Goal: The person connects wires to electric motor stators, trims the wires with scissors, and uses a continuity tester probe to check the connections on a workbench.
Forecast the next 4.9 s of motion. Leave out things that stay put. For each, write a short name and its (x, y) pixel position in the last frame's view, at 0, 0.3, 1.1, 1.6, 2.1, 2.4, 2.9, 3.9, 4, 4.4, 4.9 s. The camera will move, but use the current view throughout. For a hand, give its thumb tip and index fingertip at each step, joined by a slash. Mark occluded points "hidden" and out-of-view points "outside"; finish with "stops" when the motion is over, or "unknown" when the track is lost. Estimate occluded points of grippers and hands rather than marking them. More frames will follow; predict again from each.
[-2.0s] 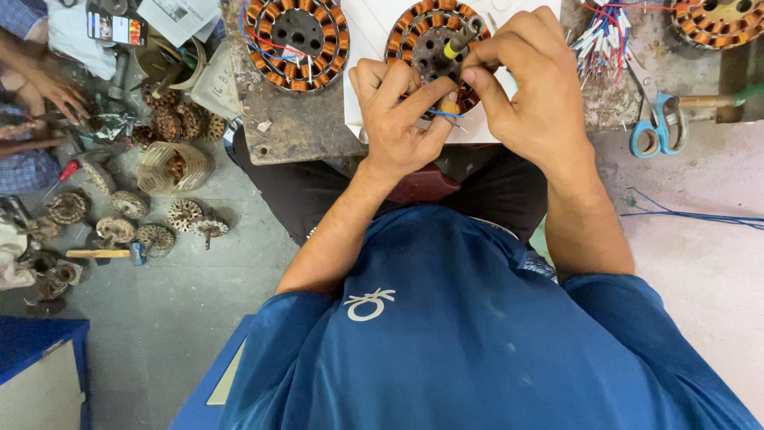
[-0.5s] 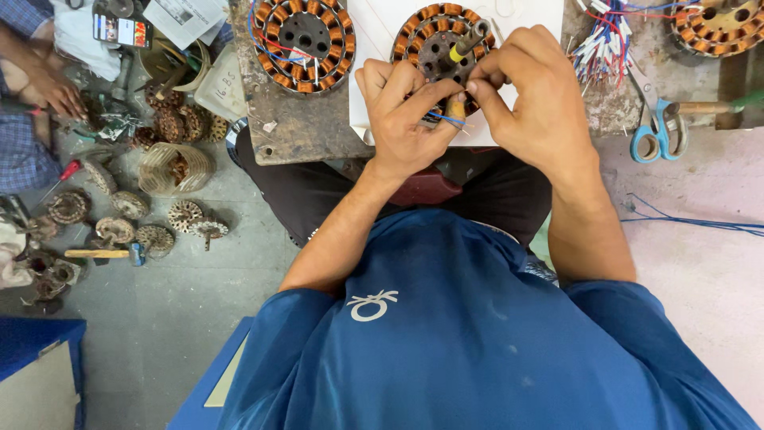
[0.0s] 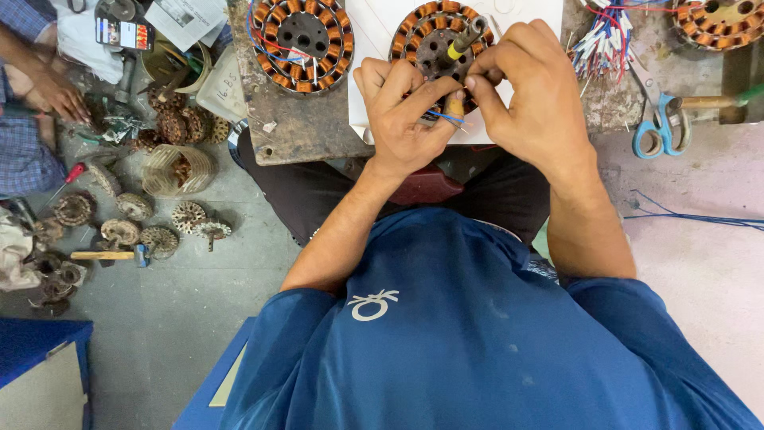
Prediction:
blue-handled scissors: (652, 99) (652, 99) (652, 99) (652, 99) (652, 99) (693, 97) (690, 144) (509, 198) (508, 197) (504, 197) (598, 110)
blue, red and black lead wires: (443, 116) (444, 116) (447, 119) (447, 119) (449, 110) (449, 111) (454, 114) (451, 112) (450, 112) (449, 112) (459, 108)
left hand: (463, 97)/(456, 84) (462, 99)/(455, 84) (466, 101)/(459, 86) (466, 101)/(460, 85) (466, 94)/(461, 81) (470, 98)/(465, 86) (481, 104)/(474, 91) (477, 102)/(474, 85) (475, 101)/(472, 86) (472, 100)/(470, 86) (485, 107)/(480, 90)
right hand: (475, 81)/(480, 80) (477, 93)/(484, 91) (478, 83)/(484, 82) (477, 82)/(481, 77) (652, 101)/(662, 77) (700, 146)/(708, 121) (672, 188)/(691, 167) (561, 228)/(507, 249) (562, 228)/(507, 249) (561, 224)/(508, 245) (573, 143)/(608, 129)

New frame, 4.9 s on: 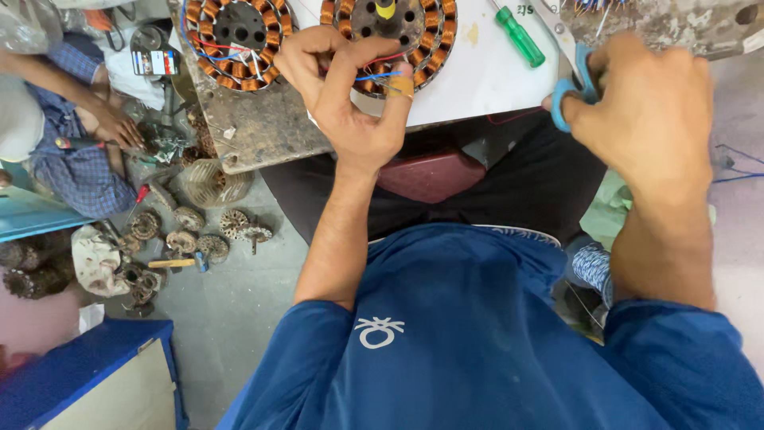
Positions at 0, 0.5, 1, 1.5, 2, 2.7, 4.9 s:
blue-handled scissors: (568, 45) (538, 143) stops
copper-wound stator with yellow-taped shaft: (388, 26) (388, 26) (388, 26) (388, 26) (388, 26) (388, 26) (411, 41)
blue, red and black lead wires: (377, 75) (370, 102) (376, 100) (377, 98) (377, 101) (376, 102) outside
left hand: (410, 68)/(393, 50) (404, 72)/(390, 58) (404, 76)/(390, 59) (403, 77)/(391, 62) (405, 78)/(393, 63) (400, 83)/(390, 66) outside
right hand: (558, 93)/(599, 67) (437, 65)/(421, 55) (437, 68)/(414, 56) (431, 73)/(409, 52) (416, 69)/(422, 43) (441, 78)/(413, 60) (437, 102)/(478, 10)

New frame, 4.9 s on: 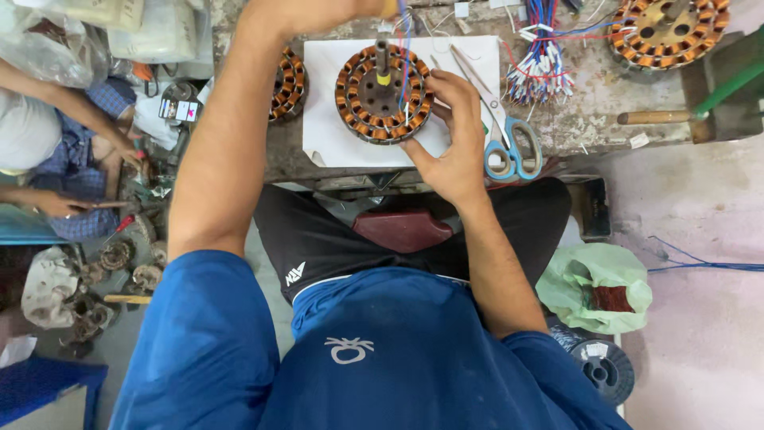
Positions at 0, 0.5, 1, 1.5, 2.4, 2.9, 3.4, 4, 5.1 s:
copper-wound stator with yellow-taped shaft: (383, 93) (379, 82) (369, 84) (369, 84) (369, 84) (372, 85) (372, 85) (377, 88) (382, 81)
blue, red and black lead wires: (405, 42) (374, 37) (367, 40) (342, 43) (333, 67) (344, 53) (353, 67) (374, 105) (382, 104)
left hand: (388, 6)/(387, 4) (358, 38)/(353, 20) (354, 49)/(348, 29) (337, 24)/(334, 18) (328, 93)/(324, 86) (341, 66)/(333, 56) (371, 104)/(370, 91) (393, 118)/(389, 105) (394, 114)/(390, 99)
right hand: (400, 139)/(427, 80) (407, 99)/(432, 72) (418, 74)/(422, 61) (383, 26)/(372, 11) (386, 174)/(378, 165) (400, 126)/(367, 104) (402, 112)/(397, 95) (406, 108)/(398, 94) (418, 97)/(413, 93)

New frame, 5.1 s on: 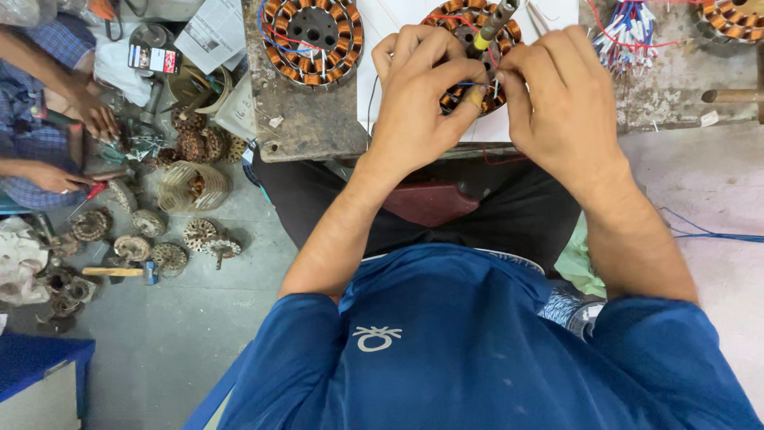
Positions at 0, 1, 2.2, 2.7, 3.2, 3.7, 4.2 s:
copper-wound stator with yellow-taped shaft: (470, 55) (462, 74) stops
blue, red and black lead wires: (469, 84) (461, 87) (454, 89) (452, 93) stops
left hand: (482, 97)/(482, 79) (476, 95)/(477, 77) (466, 103)/(462, 81) (468, 103)/(467, 83) (466, 107)/(462, 85) (465, 105)/(457, 87) (467, 109)/(460, 93)
right hand: (513, 78)/(515, 74) (526, 101)/(499, 86) (505, 109)/(486, 94) (498, 83)/(497, 80) (498, 110)/(492, 111) (500, 110)/(486, 97) (499, 85)/(492, 80)

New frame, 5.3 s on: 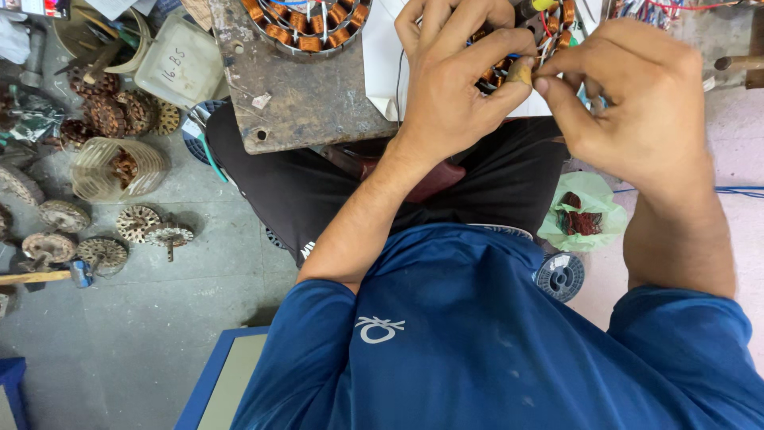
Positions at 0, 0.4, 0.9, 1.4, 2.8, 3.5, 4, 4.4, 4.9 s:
blue, red and black lead wires: (511, 56) (506, 59) (500, 68) (501, 63) (503, 71) (502, 78) (508, 82) stops
right hand: (555, 77)/(559, 74) (558, 56)/(558, 53) (554, 50)/(555, 43) (569, 60)/(558, 50) (565, 84)/(560, 77) (576, 65)/(573, 61) (578, 69)/(573, 61) (576, 70)/(573, 68) (565, 55)/(571, 59)

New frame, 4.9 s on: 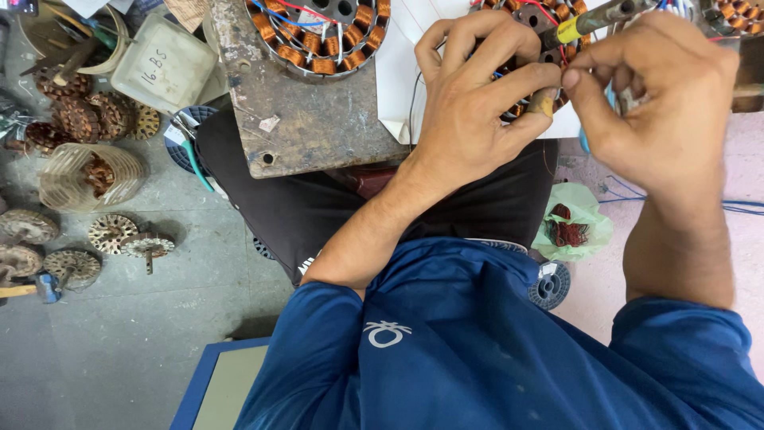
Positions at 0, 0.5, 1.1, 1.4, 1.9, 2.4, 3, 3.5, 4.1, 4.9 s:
blue-handled scissors: (606, 105) (606, 105) (606, 105) (606, 105) (691, 80) (748, 151) (616, 197) (588, 186) (658, 83) (637, 168)
blue, red and black lead wires: (525, 100) (529, 98) (534, 102) (532, 97) (556, 74) (549, 64) (527, 72) (534, 67) (535, 68) (530, 72)
left hand: (550, 101)/(554, 78) (557, 100)/(561, 72) (563, 105)/(565, 79) (559, 101)/(563, 80) (566, 92)/(571, 77) (556, 71)/(563, 64) (545, 72)/(545, 65) (546, 68)/(560, 59) (551, 78)/(555, 67) (543, 86)/(547, 66)
right hand: (580, 78)/(587, 82) (583, 88)/(587, 90) (582, 106)/(587, 111) (594, 75)/(598, 71) (621, 128)/(642, 108) (639, 206)/(630, 174) (631, 227)/(559, 234) (624, 223)/(559, 231) (626, 121)/(642, 102) (561, 73)/(579, 66)

